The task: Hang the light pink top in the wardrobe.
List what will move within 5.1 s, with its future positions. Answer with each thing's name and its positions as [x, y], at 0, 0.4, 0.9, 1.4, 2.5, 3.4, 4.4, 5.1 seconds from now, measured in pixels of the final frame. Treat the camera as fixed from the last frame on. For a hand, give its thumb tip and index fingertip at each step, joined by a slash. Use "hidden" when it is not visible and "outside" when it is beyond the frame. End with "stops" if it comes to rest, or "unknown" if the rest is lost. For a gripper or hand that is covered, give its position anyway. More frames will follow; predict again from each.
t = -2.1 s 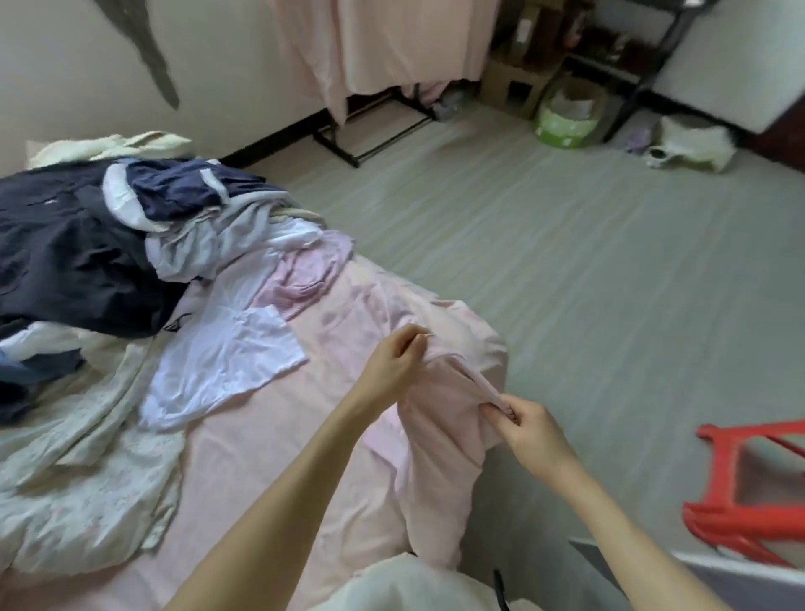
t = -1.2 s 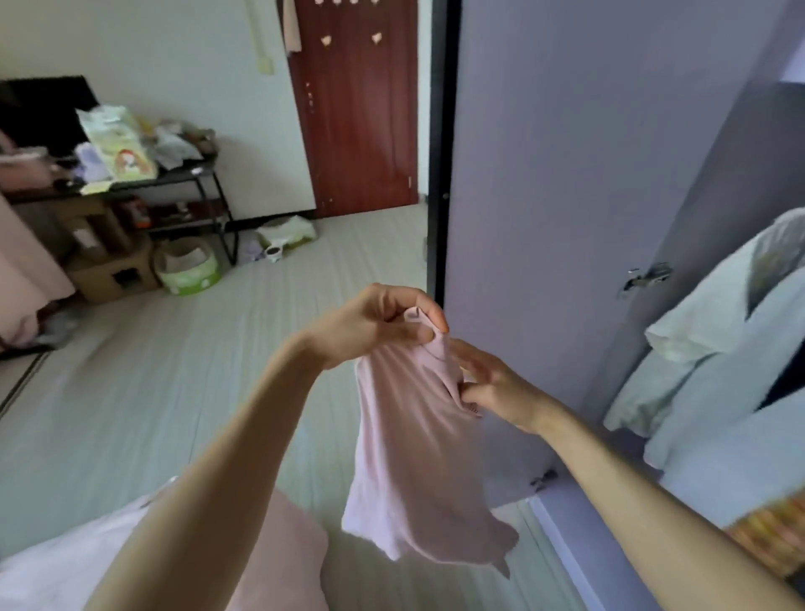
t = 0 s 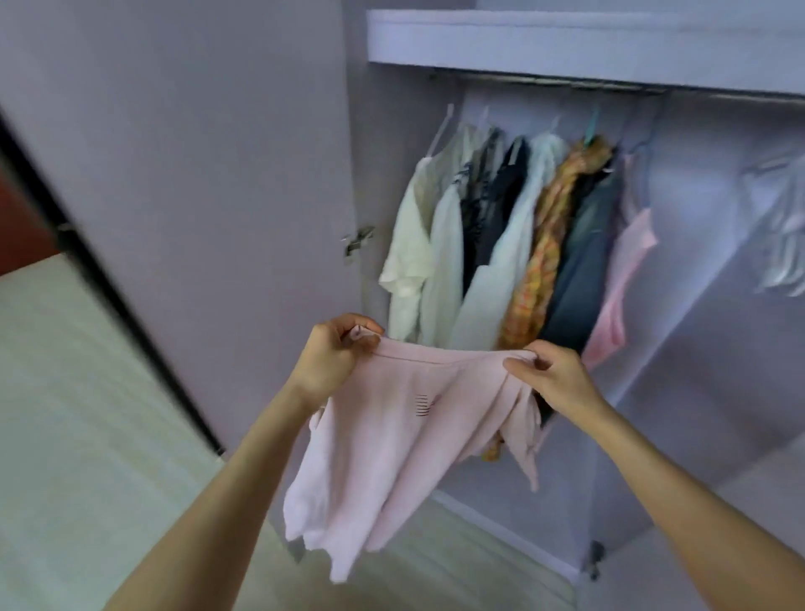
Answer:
light pink top: [396, 441] [600, 354] [600, 319] [587, 315] [476, 436] [483, 423] [484, 377] [474, 339]
white wire hanger: [782, 233] [782, 233] [797, 209] outside [671, 475] [611, 325] [582, 282] [501, 263]
left hand: [370, 339]/[379, 335] [597, 253]/[610, 251] [621, 241]/[635, 238] [627, 243]/[642, 239] [506, 341]/[513, 347] [494, 355]/[503, 352] [474, 290]/[480, 302] [396, 229]/[406, 238]
right hand: [505, 364]/[524, 377] [725, 309]/[718, 298] [788, 251]/[796, 242] [786, 214]/[778, 218] [654, 429]/[660, 447] [652, 376]/[653, 387] [615, 305]/[621, 311] [574, 250]/[569, 242]

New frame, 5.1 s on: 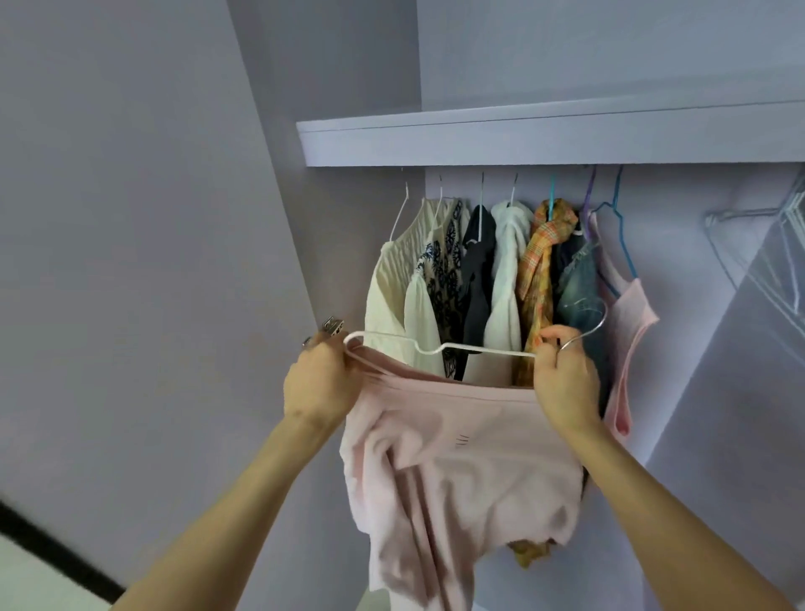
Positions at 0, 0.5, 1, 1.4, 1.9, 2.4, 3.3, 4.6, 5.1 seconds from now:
light pink top: [447, 472] [442, 490] [409, 466] [419, 485] [443, 483] [459, 502] [498, 544] [716, 422] [648, 344]
white wire hanger: [472, 362] [475, 384] [446, 334] [464, 378] [470, 386] [539, 385] [549, 439] [723, 273] [655, 232]
left hand: [339, 350]/[351, 361] [362, 358]/[375, 354] [381, 283]/[392, 272] [315, 308]/[330, 299] [381, 357]/[382, 355] [351, 398]/[344, 401] [445, 415]/[444, 418] [652, 308]/[657, 308] [609, 306]/[617, 289]
right hand: [550, 343]/[543, 332] [538, 382]/[530, 370] [494, 369]/[483, 357] [506, 371]/[495, 364] [478, 348]/[469, 356] [568, 348]/[555, 354] [634, 482]/[641, 486] [741, 317]/[739, 331] [664, 244]/[663, 249]

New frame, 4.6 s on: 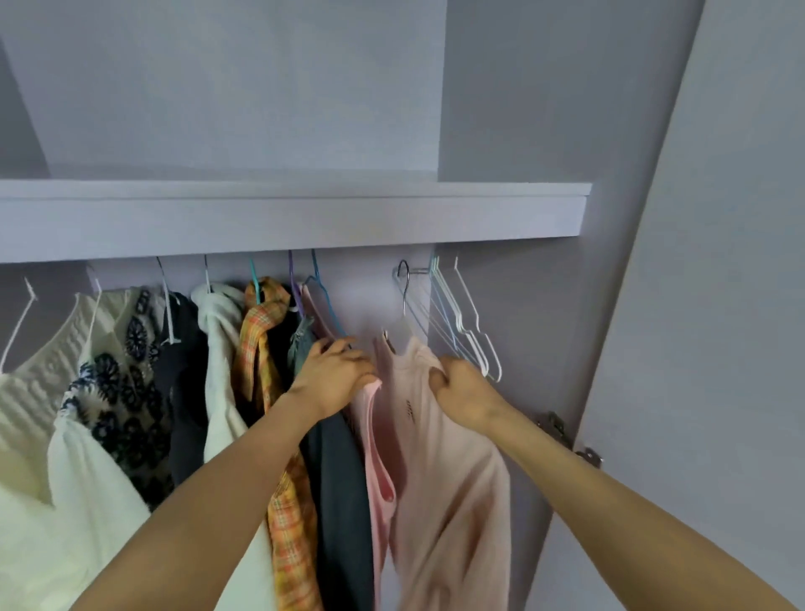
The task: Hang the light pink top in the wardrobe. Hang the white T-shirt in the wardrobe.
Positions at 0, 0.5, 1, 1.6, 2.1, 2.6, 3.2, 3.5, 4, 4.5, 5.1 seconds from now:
light pink top: [447, 479] [382, 404] [391, 442] [376, 414] stops
white wire hanger: [409, 340] [356, 299] [349, 305] [342, 295] stops
left hand: [374, 374]/[379, 371] [340, 381]/[342, 361] [324, 369]/[329, 349] [226, 557]/[227, 508] unknown
right hand: [434, 368]/[436, 381] [367, 310]/[369, 314] [367, 341]/[366, 318] [312, 553]/[291, 534] unknown

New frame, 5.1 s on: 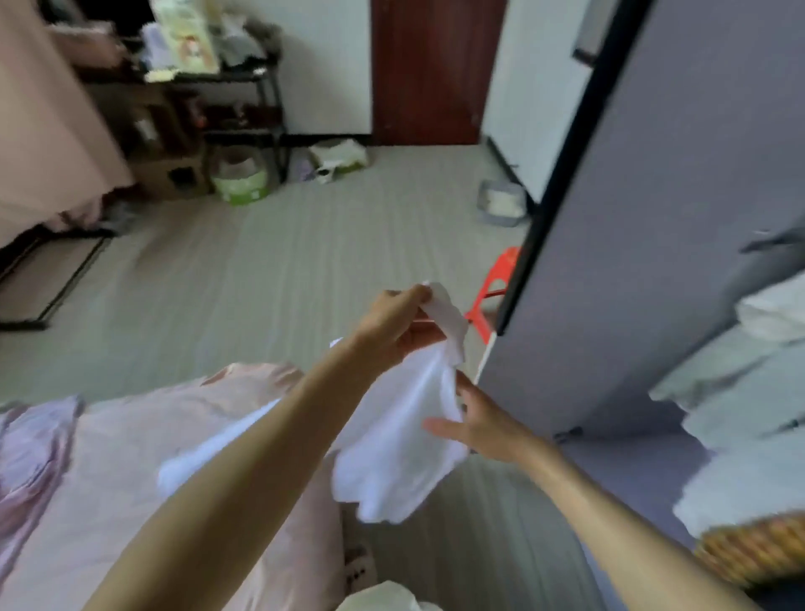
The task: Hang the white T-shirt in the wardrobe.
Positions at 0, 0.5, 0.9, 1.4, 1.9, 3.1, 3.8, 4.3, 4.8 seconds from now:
white T-shirt: [390, 422] [578, 421] [732, 496] outside outside [744, 559] [646, 522] [589, 561] [589, 561]
left hand: [429, 300]/[451, 309] [522, 307]/[529, 318] [731, 419]/[742, 408] outside outside outside outside outside [587, 561]/[588, 548]
right hand: [414, 419]/[421, 371] [700, 391]/[685, 382] outside outside unknown

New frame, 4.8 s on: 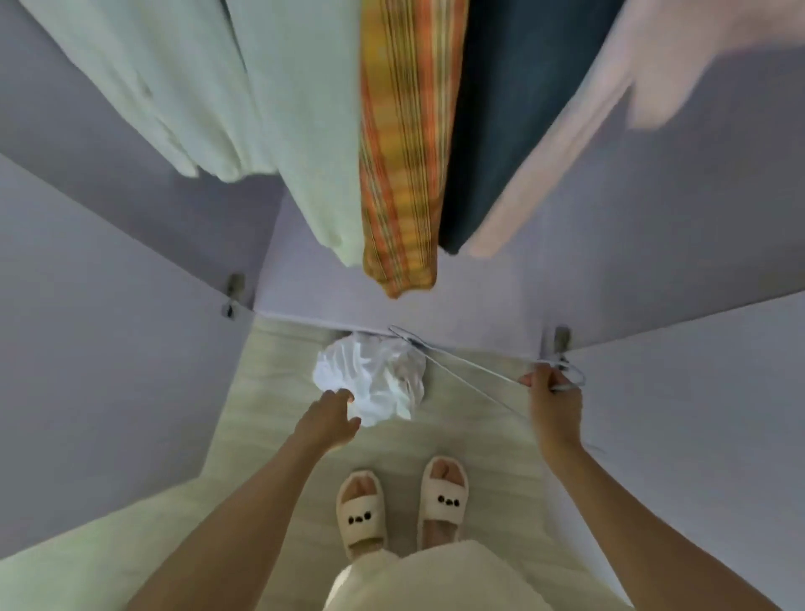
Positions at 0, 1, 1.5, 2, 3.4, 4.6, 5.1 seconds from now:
white T-shirt: [371, 375] [381, 371] [270, 454] [107, 407] hidden outside [23, 386]
left hand: [358, 416]/[349, 394] [387, 362]/[382, 359] [159, 315]/[215, 315] unknown
right hand: [541, 366]/[518, 379] [562, 361]/[547, 384] [757, 164]/outside unknown

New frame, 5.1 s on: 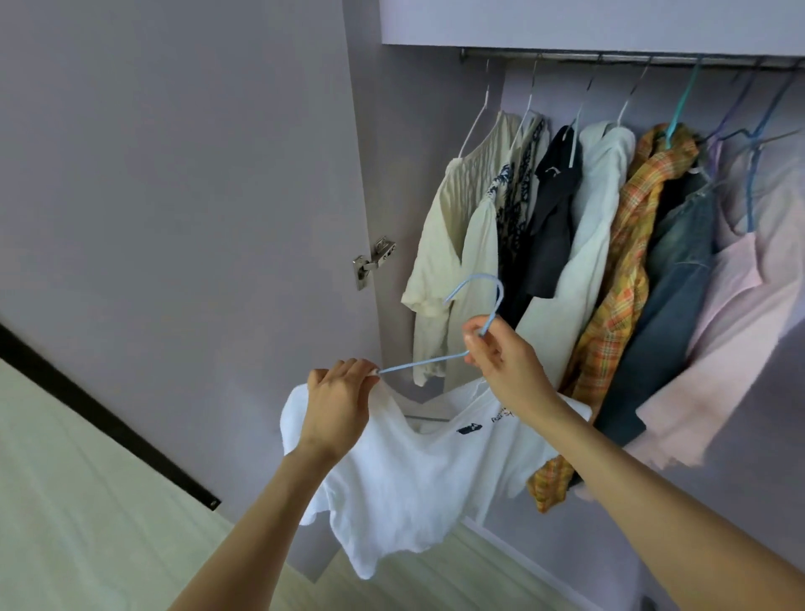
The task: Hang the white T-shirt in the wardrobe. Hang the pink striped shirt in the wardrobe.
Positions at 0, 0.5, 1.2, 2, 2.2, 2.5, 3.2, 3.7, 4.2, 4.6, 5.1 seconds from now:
white T-shirt: [415, 472] [449, 484] outside [730, 431] [712, 390] [728, 359] [657, 435] [657, 435] hidden hidden hidden
light blue wire hanger: [447, 378] [483, 402] outside outside outside outside outside hidden hidden hidden hidden
left hand: [365, 368]/[371, 371] [384, 388]/[391, 392] [677, 418]/[697, 394] [745, 274]/[760, 265] [725, 274]/[742, 266] [715, 269]/[732, 263] [635, 337]/[647, 301] [233, 590]/[235, 556] unknown
right hand: [466, 334]/[460, 334] [579, 461]/[574, 446] outside outside outside outside [752, 352]/[738, 330] [339, 554]/[328, 566] outside unknown

